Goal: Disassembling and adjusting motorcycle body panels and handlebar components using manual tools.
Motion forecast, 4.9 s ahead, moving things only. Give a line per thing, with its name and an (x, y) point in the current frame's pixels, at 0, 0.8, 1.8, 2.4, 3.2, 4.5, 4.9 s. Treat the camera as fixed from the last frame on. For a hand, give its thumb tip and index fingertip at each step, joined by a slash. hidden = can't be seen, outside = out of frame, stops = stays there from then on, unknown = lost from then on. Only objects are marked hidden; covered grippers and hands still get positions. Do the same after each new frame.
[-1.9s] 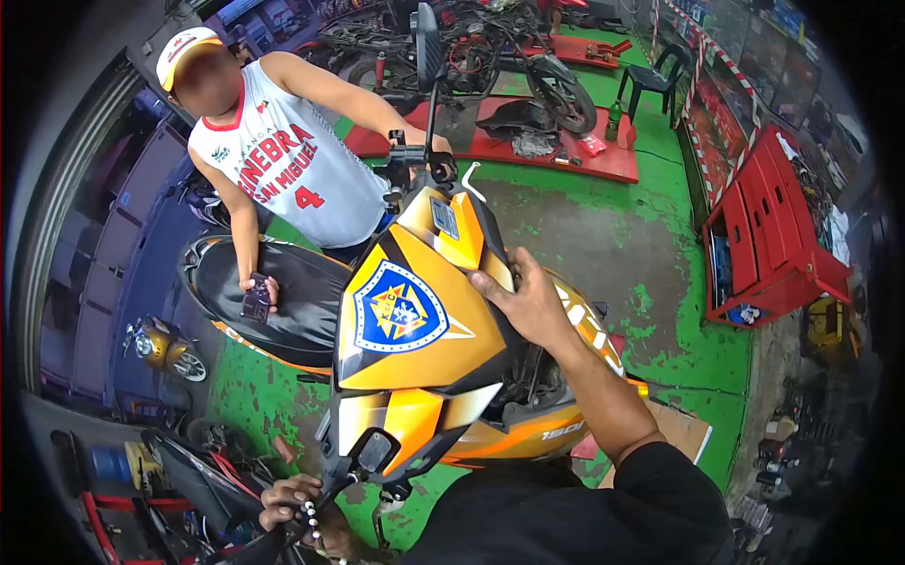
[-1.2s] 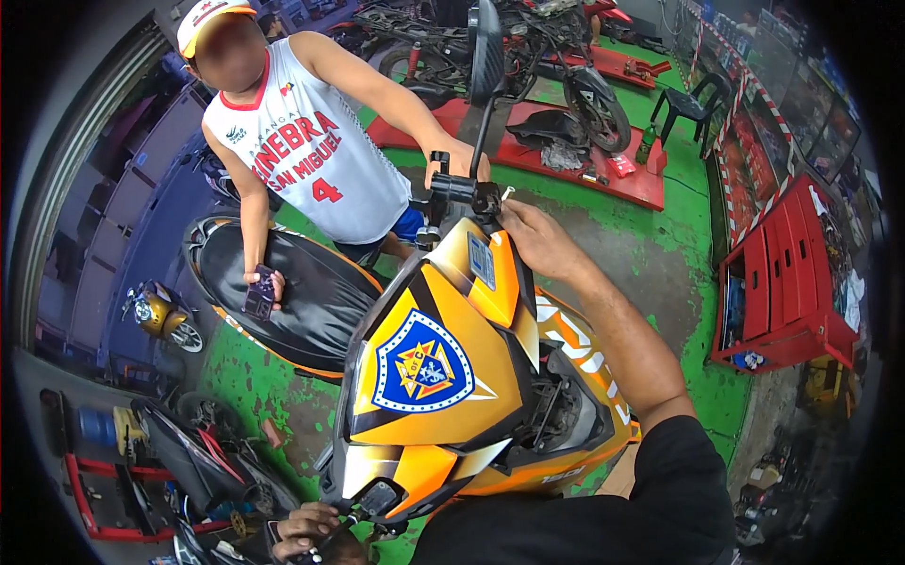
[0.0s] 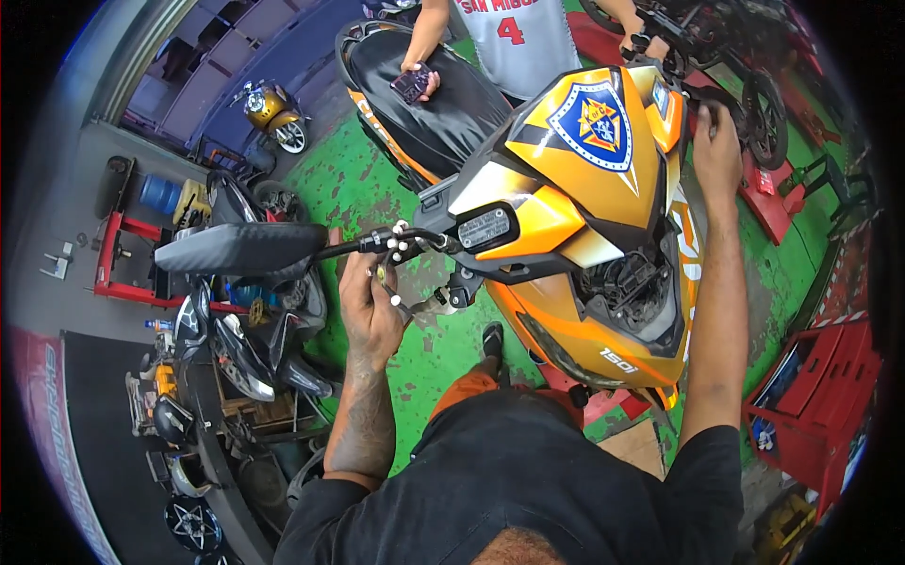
left hand: (384, 266)/(397, 247) (494, 434)/(504, 433) (711, 510)/(717, 500) unknown
right hand: (706, 114)/(710, 114) (515, 529)/(517, 527) (640, 558)/(637, 559) unknown

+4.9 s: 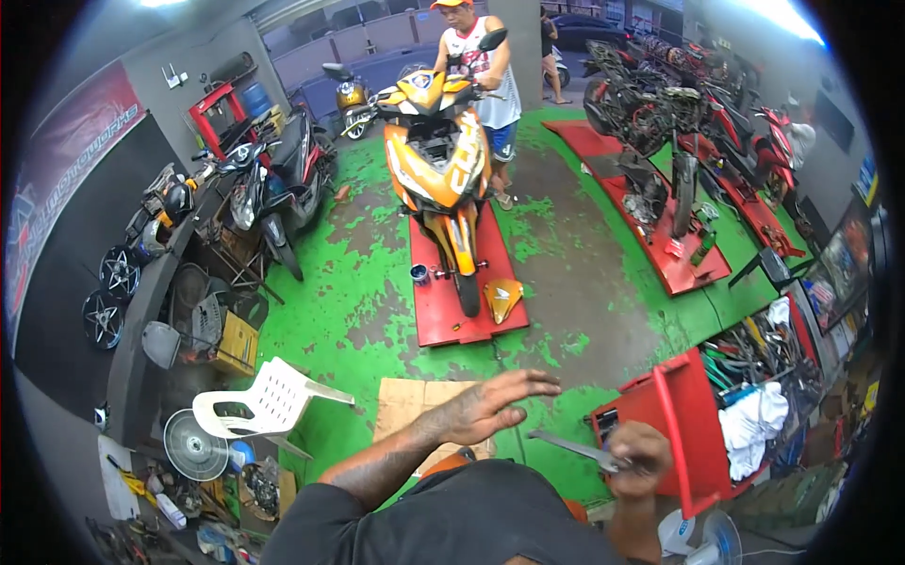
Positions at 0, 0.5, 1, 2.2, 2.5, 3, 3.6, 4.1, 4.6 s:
silver open-end wrench: (573, 448) (396, 255) (341, 139) (370, 109) (364, 110) (371, 110) (366, 108) (358, 116) (317, 168)
left hand: (531, 414)/(552, 390) (368, 268)/(386, 273) (329, 147)/(339, 152) (357, 108)/(359, 116) (356, 111)/(356, 116) (362, 109)/(359, 119) (363, 111)/(364, 115) (352, 119)/(358, 124) (316, 172)/(320, 175)
right hand: (611, 470)/(620, 455) (414, 239)/(413, 238) (363, 156)/(365, 149) (378, 128)/(375, 131) (378, 128)/(376, 128) (381, 128)/(379, 128) (385, 130)/(377, 132) (368, 140)/(374, 135) (373, 90)/(381, 88)

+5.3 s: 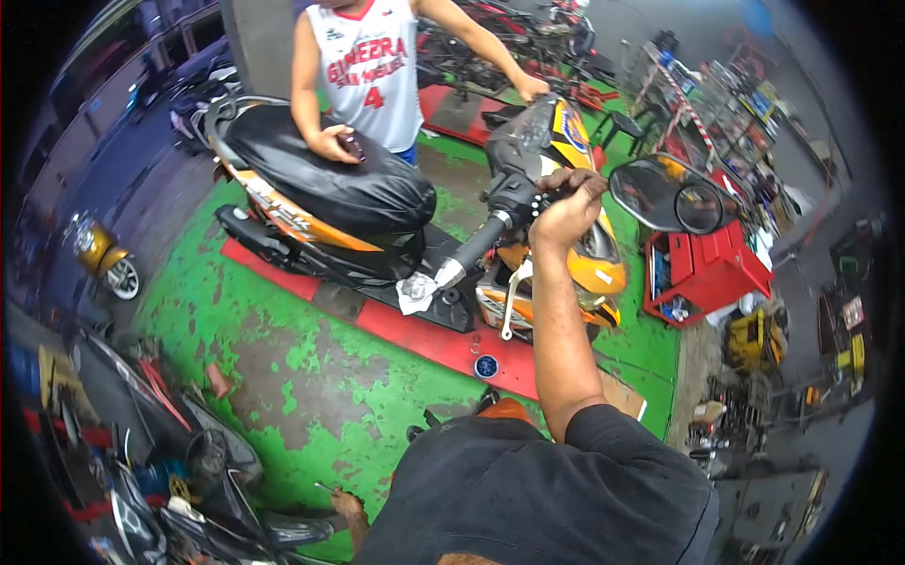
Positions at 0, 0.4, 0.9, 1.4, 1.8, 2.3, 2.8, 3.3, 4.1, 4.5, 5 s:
silver open-end wrench: (325, 489) (338, 447) (375, 348) (459, 230) (451, 226) (456, 225) (458, 224) (458, 226) (457, 225) (490, 180) (513, 186)
black side mirror with stem: (670, 195) (669, 185) (571, 75) (513, 81) (500, 117) (644, 221) (511, 75) (611, 215) (525, 74) (492, 100) (651, 215)
left hand: (333, 487)/(339, 486) (348, 455)/(353, 456) (372, 370)/(368, 359) (452, 258)/(443, 244) (450, 251)/(441, 247) (452, 252)/(444, 247) (454, 254)/(446, 244) (451, 253)/(444, 244) (451, 254)/(442, 248) (494, 206)/(482, 204) (536, 214)/(524, 202)
right hand: (606, 181)/(572, 181) (614, 180)/(579, 183) (578, 129)/(572, 170) (523, 150)/(542, 153) (511, 166)/(517, 156) (591, 177)/(572, 178) (562, 122)/(547, 152) (543, 156)/(544, 164) (563, 122)/(547, 152) (540, 153)/(533, 156) (573, 179)/(575, 179)

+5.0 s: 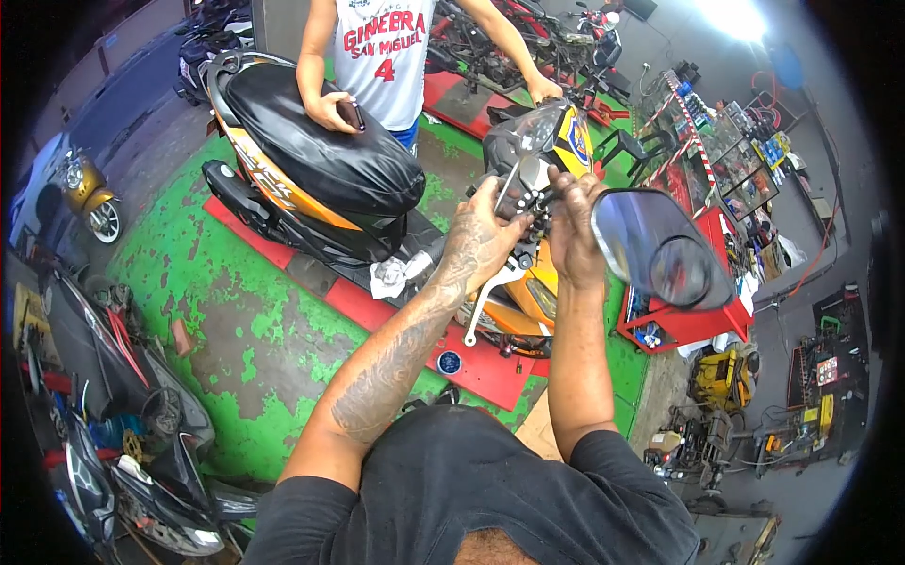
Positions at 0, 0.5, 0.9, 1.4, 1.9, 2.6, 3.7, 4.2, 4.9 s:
silver open-end wrench: (506, 185) (506, 174) (507, 180) (507, 183) (501, 185) (507, 182) (508, 188) (512, 180) (500, 164)
black side mirror with stem: (660, 249) (583, 73) (528, 61) (598, 218) (513, 65) (659, 243) (629, 247) (644, 138) (535, 200)
left hand: (526, 219)/(515, 205) (527, 211)/(517, 202) (524, 210)/(522, 203) (529, 208)/(524, 198) (526, 208)/(522, 199) (528, 205)/(525, 197) (529, 208)/(526, 195) (533, 203)/(530, 192) (521, 198)/(516, 194)
right hand: (572, 189)/(574, 190) (565, 132)/(540, 129) (537, 145)/(536, 129) (556, 199)/(568, 183) (556, 132)/(523, 146) (575, 183)/(566, 175) (542, 182)/(557, 176) (596, 157)/(576, 146) (522, 180)/(538, 165)

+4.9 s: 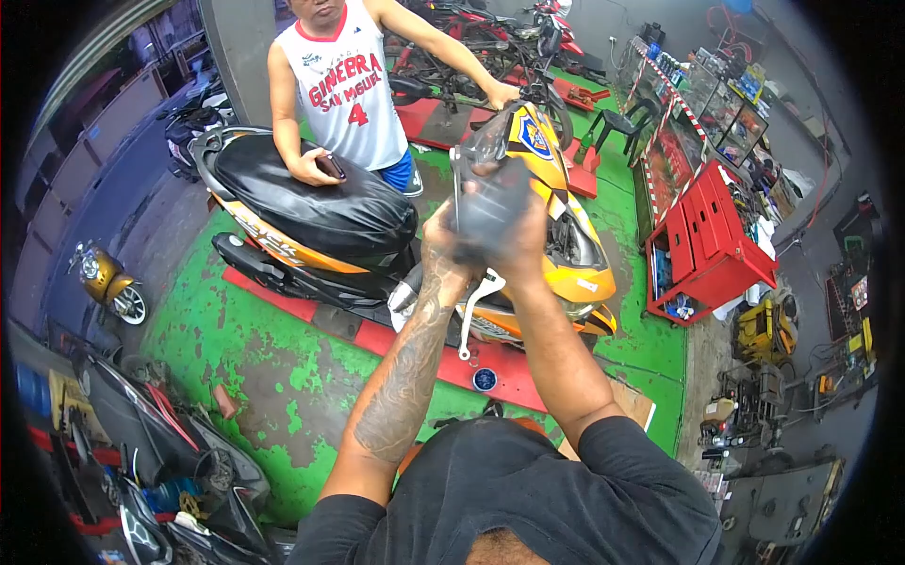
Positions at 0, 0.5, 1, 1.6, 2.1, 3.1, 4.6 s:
silver open-end wrench: (457, 184) (454, 188) (454, 190) (462, 197) (455, 198) (452, 209) hidden
black side mirror with stem: (492, 209) (573, 101) (414, 116) (603, 117) (413, 112) (652, 99) hidden
black and white bead loop: (493, 209) (486, 207) (486, 206) (485, 205) (484, 209) (481, 219) (425, 307)
left hand: (484, 211)/(480, 208) (486, 208)/(481, 208) (482, 209)/(477, 204) (491, 215)/(487, 208) (479, 210)/(471, 203) (479, 234)/(477, 220) (419, 308)/(418, 304)
right hand: (474, 195)/(486, 176) (543, 150)/(520, 151) (459, 199)/(472, 171) (553, 156)/(518, 163) (455, 194)/(468, 161) (619, 158)/(578, 177) (442, 293)/(443, 295)

